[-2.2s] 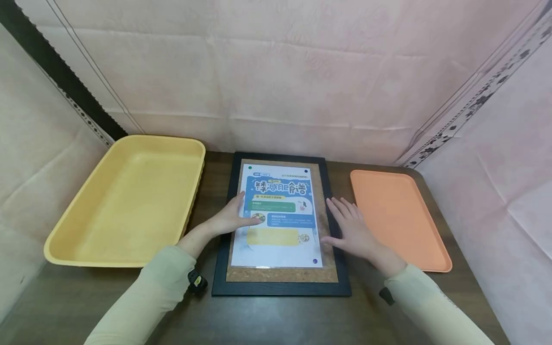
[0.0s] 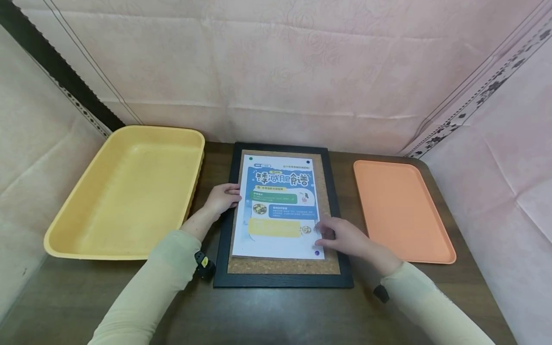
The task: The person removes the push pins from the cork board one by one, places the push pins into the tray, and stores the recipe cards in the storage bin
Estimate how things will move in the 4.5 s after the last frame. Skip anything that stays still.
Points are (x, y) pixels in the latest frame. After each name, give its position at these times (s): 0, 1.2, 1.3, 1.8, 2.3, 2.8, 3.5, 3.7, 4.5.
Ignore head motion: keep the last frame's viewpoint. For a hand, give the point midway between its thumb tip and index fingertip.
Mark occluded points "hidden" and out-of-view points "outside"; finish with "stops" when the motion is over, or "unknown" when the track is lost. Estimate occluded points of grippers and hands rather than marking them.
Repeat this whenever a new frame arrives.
purple push pin: (317, 252) (315, 252) (315, 252) (315, 251) (315, 250) (315, 249) (342, 214) (354, 205) hidden
right hand: (311, 238) (310, 253) (309, 253) (309, 256) (310, 256) (313, 248) (341, 213) (352, 205) (383, 193)

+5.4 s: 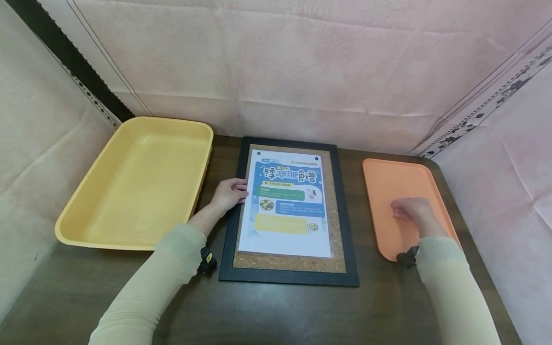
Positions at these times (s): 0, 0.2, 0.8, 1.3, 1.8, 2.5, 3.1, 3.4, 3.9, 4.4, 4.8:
right hand: (391, 204) (391, 204) (387, 181) (362, 158) (338, 148) (320, 156) (318, 155) stops

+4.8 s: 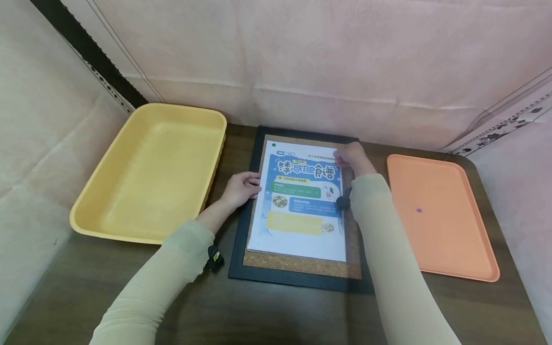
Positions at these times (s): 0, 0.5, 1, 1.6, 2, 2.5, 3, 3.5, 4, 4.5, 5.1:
dark blue push pin: hidden (335, 158) (335, 159) (336, 156) (336, 158) (350, 163) (372, 173) (397, 194) (418, 213) (424, 221) (422, 222)
right hand: (335, 153) (336, 152) (335, 153) (335, 151) (336, 153) (349, 160) (371, 171) (397, 188) (413, 209) (423, 215) (420, 217)

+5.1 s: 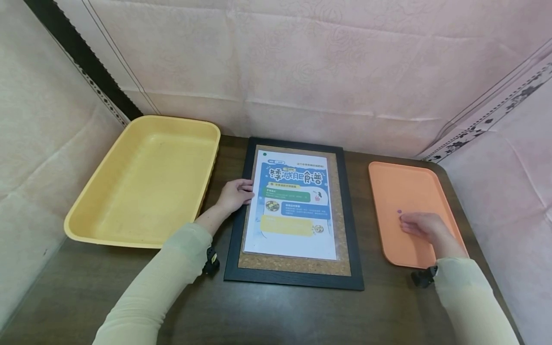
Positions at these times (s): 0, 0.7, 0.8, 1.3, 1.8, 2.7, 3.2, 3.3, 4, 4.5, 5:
green push pin: (265, 153) (265, 153) (265, 153) (265, 153) (265, 153) (265, 153) (264, 155) (264, 156) (263, 157) (263, 160) (276, 159)
right hand: (400, 215) (401, 209) (401, 203) (370, 167) (322, 143) (270, 155) (263, 155) (264, 155) (262, 158) (262, 158) (273, 159)

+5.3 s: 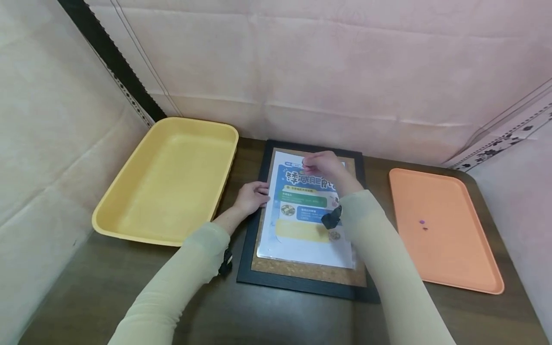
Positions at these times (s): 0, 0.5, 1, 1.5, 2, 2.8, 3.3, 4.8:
laminated recipe card: (307, 206) (307, 206) (307, 206) (307, 206) (308, 207) (305, 202) (296, 190) hidden
green push pin: (304, 162) (320, 168) (340, 178) (356, 189) (367, 200) (378, 214) (385, 217) (386, 220)
left hand: (268, 190) (268, 191) (268, 191) (268, 190) (268, 190) (266, 186) (256, 167) unknown
right hand: (301, 160) (318, 167) (337, 176) (352, 189) (365, 199) (375, 214) (384, 215) (386, 220)

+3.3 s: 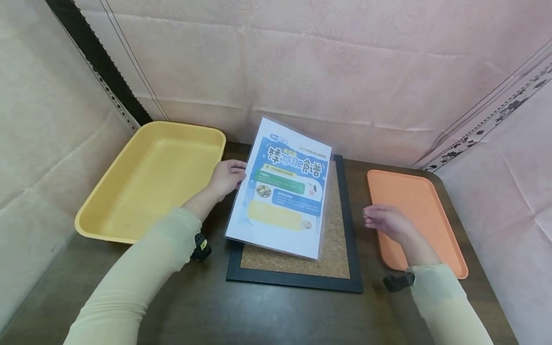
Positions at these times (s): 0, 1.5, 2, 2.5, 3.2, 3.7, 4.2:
laminated recipe card: (284, 188) hidden hidden (154, 183) stops
green push pin: (364, 211) (365, 214) (366, 214) (371, 218) (394, 220) (403, 228) (400, 234)
right hand: (363, 210) (365, 214) (366, 215) (371, 218) (394, 220) (400, 227) (398, 234)

